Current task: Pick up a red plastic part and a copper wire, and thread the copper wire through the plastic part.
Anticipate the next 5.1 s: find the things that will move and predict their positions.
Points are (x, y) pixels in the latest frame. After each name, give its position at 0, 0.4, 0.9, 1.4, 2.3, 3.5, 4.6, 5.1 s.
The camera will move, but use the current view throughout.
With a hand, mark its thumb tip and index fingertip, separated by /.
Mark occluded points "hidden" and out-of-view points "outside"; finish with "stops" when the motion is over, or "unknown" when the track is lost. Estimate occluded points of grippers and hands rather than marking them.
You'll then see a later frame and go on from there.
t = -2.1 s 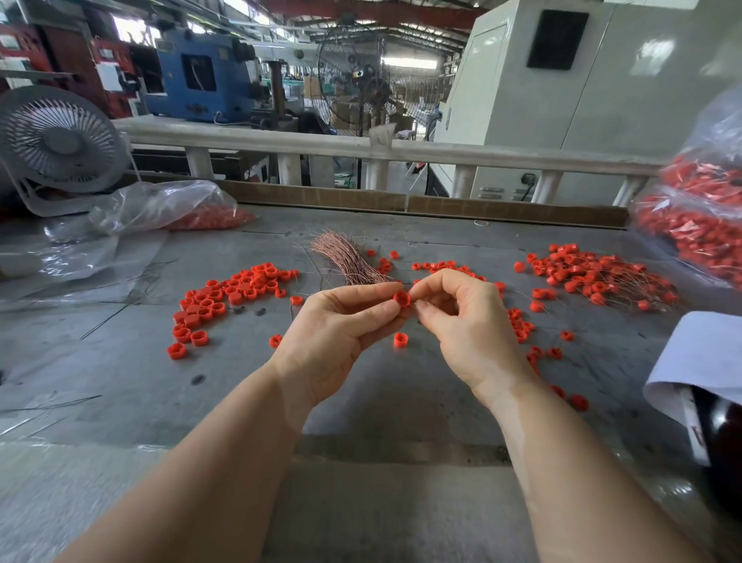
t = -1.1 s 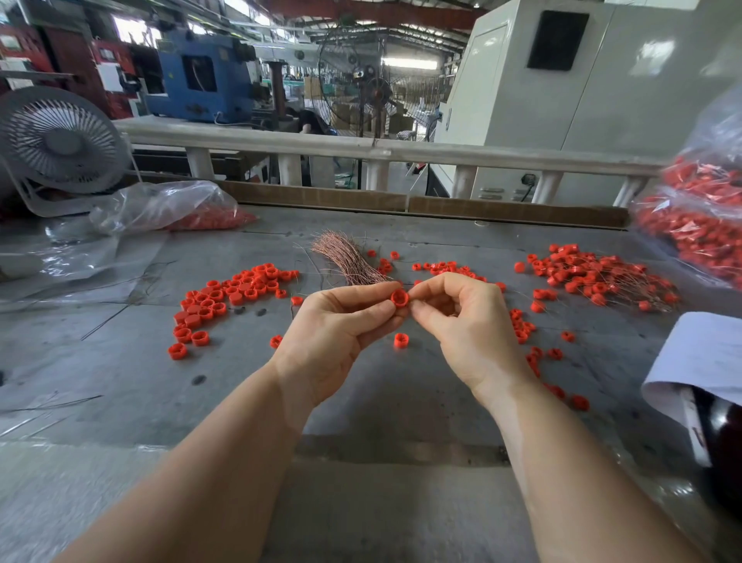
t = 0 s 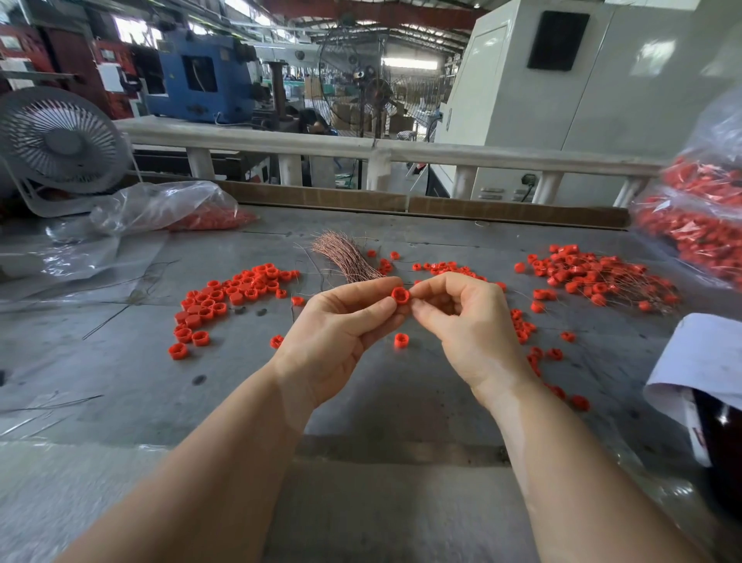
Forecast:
red plastic cap: (400, 295) (398, 295) (398, 292) (396, 292) (379, 299) (387, 316) (396, 314) (396, 307)
thin copper wire: (412, 297) (411, 296) (413, 296) (411, 303) (402, 312) hidden hidden hidden
small red plastic insert: hidden hidden hidden hidden hidden hidden (454, 331) (428, 298)
left hand: (394, 306)/(404, 283) (392, 301)/(405, 288) (392, 297)/(405, 285) (391, 297)/(405, 285) (377, 301)/(388, 293) (384, 316)/(395, 314) (392, 315)/(406, 311) (393, 310)/(405, 300)
right hand: (403, 297)/(403, 297) (402, 297)/(407, 296) (408, 299)/(415, 294) (401, 308)/(409, 308) (404, 321)/(407, 319) (473, 324)/(450, 301) (469, 328)/(453, 318) (426, 302)/(425, 299)

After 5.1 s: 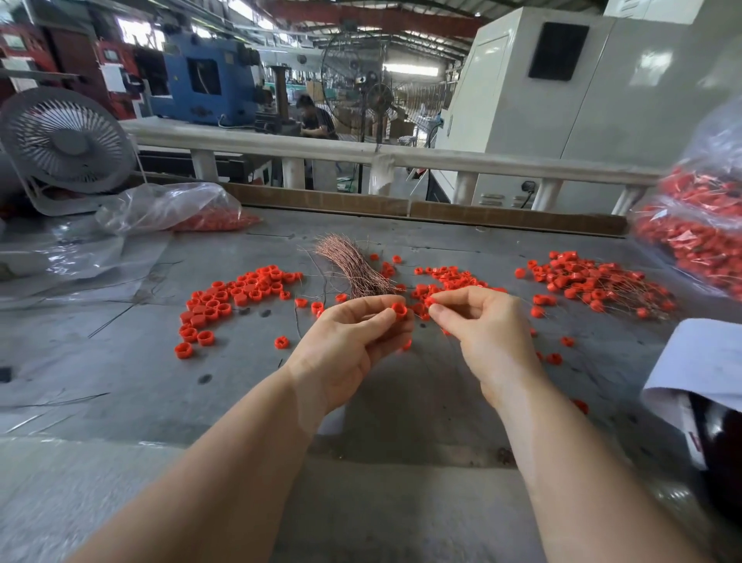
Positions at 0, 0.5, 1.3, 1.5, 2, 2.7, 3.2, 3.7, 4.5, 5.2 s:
red plastic cap: (399, 310) (401, 300) (399, 299) (400, 298) (399, 297) (400, 297) (399, 294) (407, 299) (397, 294) (400, 297)
thin copper wire: hidden (419, 331) (421, 335) (420, 335) (420, 334) (420, 331) (433, 303) (433, 303) (417, 341) (415, 355)
small red plastic insert: (430, 302) (415, 292) (418, 290) (423, 285) (424, 285) (428, 281) (420, 294) (415, 295) (406, 295) (405, 297)
left hand: (395, 313)/(408, 303) (395, 304)/(407, 292) (395, 303)/(403, 289) (395, 303)/(403, 291) (395, 302)/(402, 291) (396, 303)/(404, 290) (392, 302)/(401, 289) (400, 309)/(415, 295) (392, 299)/(401, 289) (397, 303)/(403, 291)
right hand: (427, 305)/(427, 302) (412, 303)/(416, 292) (415, 289)/(417, 289) (422, 288)/(420, 283) (422, 293)/(421, 281) (424, 290)/(426, 278) (423, 298)/(418, 300) (418, 309)/(410, 308) (410, 298)/(405, 296) (409, 300)/(404, 298)

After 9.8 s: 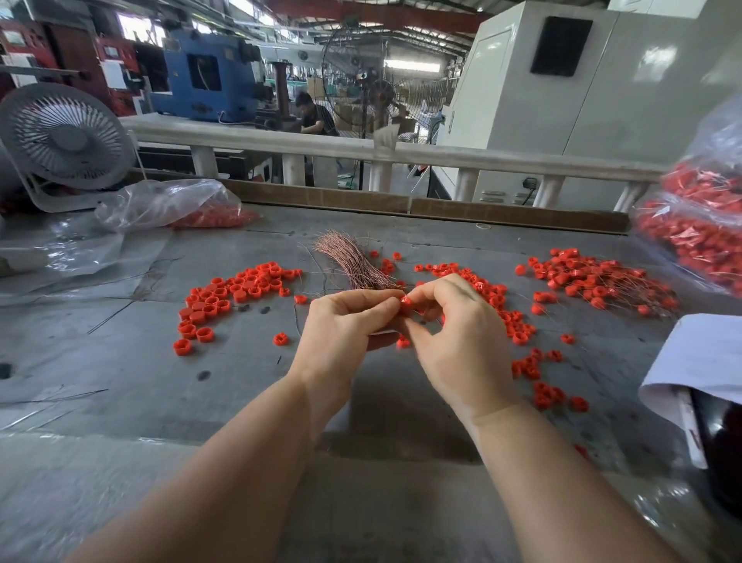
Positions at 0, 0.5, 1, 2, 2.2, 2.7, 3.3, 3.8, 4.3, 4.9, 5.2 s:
red plastic cap: (406, 304) (412, 297) (407, 291) (398, 303) (394, 300) (391, 298) hidden hidden hidden (371, 296) (490, 249)
thin copper wire: (388, 331) (388, 332) (385, 329) (383, 328) (396, 287) (403, 288) (395, 297) (390, 301) (400, 286) (418, 288) (509, 270)
small red plastic insert: (407, 303) (412, 297) (407, 291) (398, 303) (394, 300) (391, 298) hidden hidden hidden (371, 296) (490, 249)
left hand: (395, 304)/(408, 293) (391, 303)/(414, 291) (391, 305)/(410, 288) (396, 293)/(404, 294) (389, 297)/(392, 290) (389, 298)/(388, 280) (393, 305)/(388, 295) (388, 308)/(381, 297) (388, 296)/(389, 282) (362, 288)/(360, 285) (366, 298)/(367, 291)
right hand: (399, 313)/(407, 303) (407, 298)/(414, 299) (400, 291)/(404, 297) (393, 306)/(399, 301) (393, 309)/(398, 288) (414, 292)/(407, 281) (404, 297)/(400, 297) (399, 301)/(395, 302) (414, 293)/(405, 274) (445, 285)/(440, 287) (526, 291)/(515, 268)

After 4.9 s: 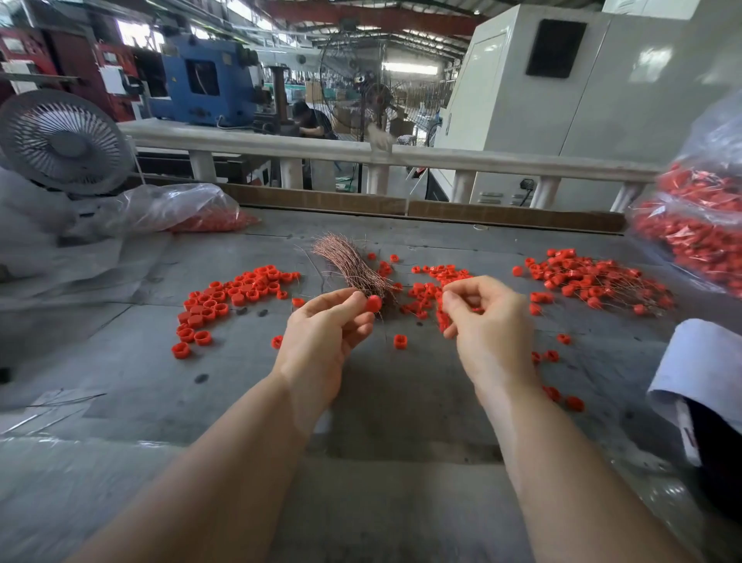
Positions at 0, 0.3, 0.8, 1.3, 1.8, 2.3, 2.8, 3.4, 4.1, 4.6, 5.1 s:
red plastic cap: (373, 303) (491, 255) hidden hidden hidden hidden hidden hidden hidden hidden hidden
thin copper wire: (420, 295) (511, 276) hidden hidden hidden hidden hidden hidden hidden hidden hidden
small red plastic insert: (373, 303) (491, 255) hidden hidden hidden hidden hidden hidden hidden hidden hidden
red plastic cap: (400, 341) (400, 341) (400, 341) (400, 341) (400, 341) (400, 341) (400, 341) (395, 318) (393, 305) stops
thin copper wire: hidden hidden hidden hidden hidden (388, 301) (455, 267) (475, 257) (421, 288) (415, 288) (408, 296)
left hand: (364, 295)/(362, 292) (368, 305)/(369, 298) (381, 323)/(386, 314) (335, 320)/(341, 288) (394, 327)/(383, 304) (407, 319)/(411, 318) (393, 327)/(405, 317) (391, 317)/(401, 308) (399, 312)/(398, 292) (396, 314)/(398, 283) (397, 311)/(400, 289)
right hand: (447, 291)/(442, 294) (527, 297)/(516, 273) (479, 314)/(476, 273) (441, 316)/(415, 311) (427, 320)/(407, 319) (420, 327)/(384, 300) (469, 273)/(457, 265) (455, 275)/(455, 265) (434, 288)/(425, 282) (434, 291)/(422, 277) (424, 300)/(412, 292)

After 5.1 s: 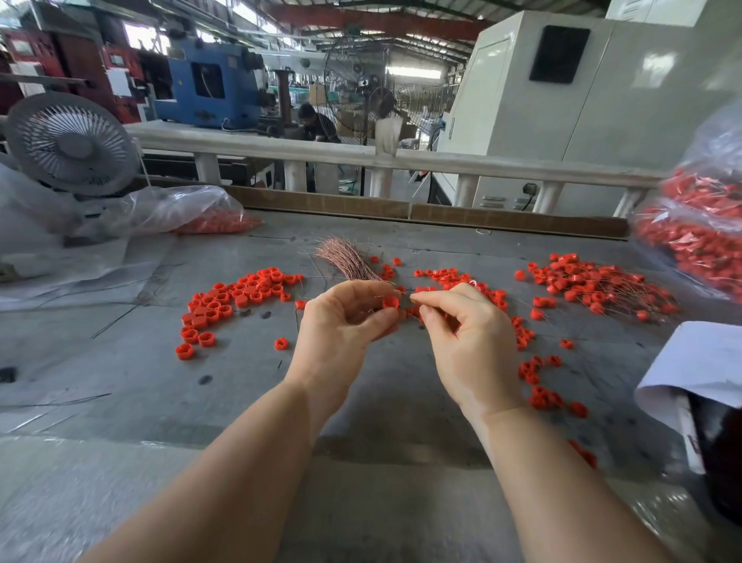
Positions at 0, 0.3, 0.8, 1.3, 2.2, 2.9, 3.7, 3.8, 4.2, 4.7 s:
right hand: (424, 301)/(412, 293) (423, 300)/(411, 290) (420, 301)/(408, 295) (416, 304)/(406, 298) (420, 304)/(410, 298) (427, 306)/(415, 298) (414, 306)/(405, 303) (413, 307)/(404, 305) stops

